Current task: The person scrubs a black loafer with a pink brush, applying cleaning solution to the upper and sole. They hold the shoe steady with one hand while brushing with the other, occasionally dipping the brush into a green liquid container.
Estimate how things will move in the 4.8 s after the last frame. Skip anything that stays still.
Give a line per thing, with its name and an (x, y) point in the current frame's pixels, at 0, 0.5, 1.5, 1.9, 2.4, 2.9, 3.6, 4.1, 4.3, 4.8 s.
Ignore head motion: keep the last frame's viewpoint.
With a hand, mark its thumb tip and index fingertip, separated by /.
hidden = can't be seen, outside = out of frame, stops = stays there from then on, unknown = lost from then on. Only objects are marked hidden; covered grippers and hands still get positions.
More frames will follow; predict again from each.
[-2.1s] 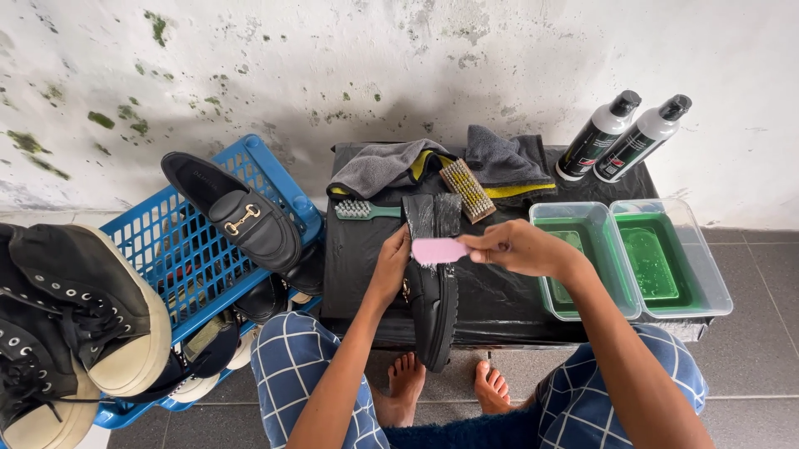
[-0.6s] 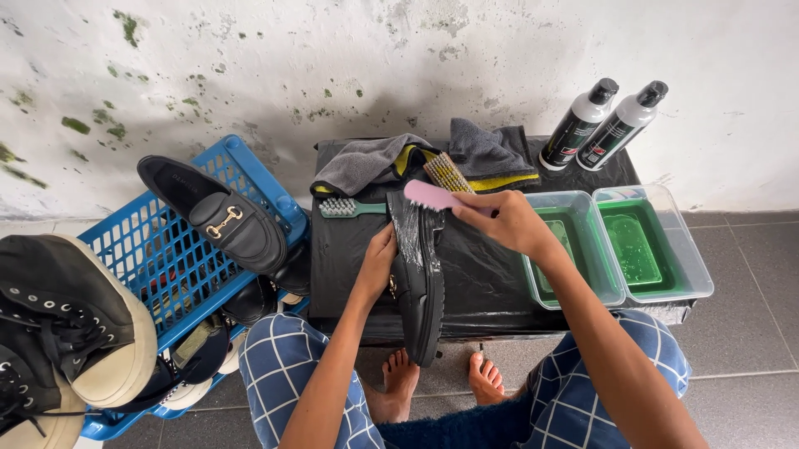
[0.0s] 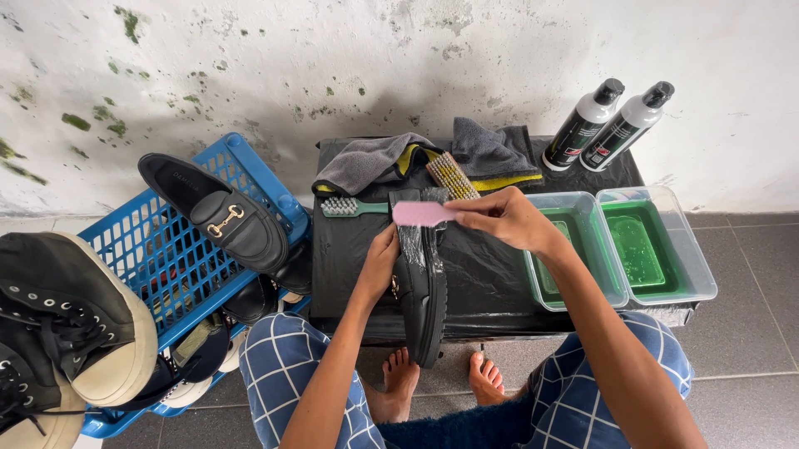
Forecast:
pink brush: (441, 213) (435, 216) (435, 222) (467, 202) (465, 227) (461, 252) (461, 256) (460, 235) (460, 245) (461, 246)
right hand: (460, 220)/(448, 204) (454, 223)/(442, 211) (458, 224)/(443, 215) (489, 208)/(475, 198) (485, 228)/(471, 224) (484, 247)/(468, 243) (485, 254)/(471, 245) (481, 236)/(468, 228) (477, 246)/(467, 240) (487, 250)/(476, 248)

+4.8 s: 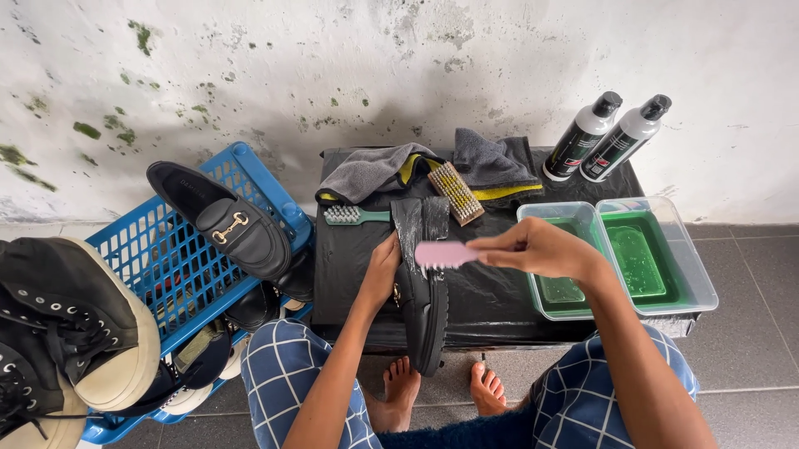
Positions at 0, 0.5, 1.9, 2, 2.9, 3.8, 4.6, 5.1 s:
pink brush: (463, 253) (470, 243) (472, 244) (472, 244) (468, 237) (472, 232) (468, 252) (476, 223)
right hand: (489, 258)/(478, 256) (487, 251)/(477, 229) (468, 242)/(466, 256) (468, 241)/(467, 255) (460, 232)/(460, 250) (473, 228)/(467, 241) (470, 246)/(474, 263) (476, 221)/(476, 239)

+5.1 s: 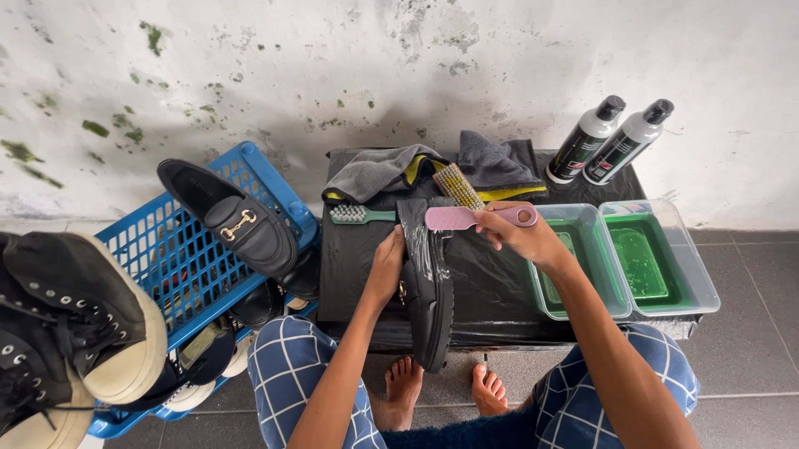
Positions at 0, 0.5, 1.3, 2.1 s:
pink brush: (477, 218) (469, 248) (464, 221) (461, 222)
left hand: (400, 227)/(410, 216) (397, 237)/(401, 221) (384, 245)/(399, 221) (379, 247)/(405, 232)
right hand: (477, 217)/(477, 234) (472, 250)/(474, 264) (460, 220)/(459, 237) (456, 216)/(457, 235)

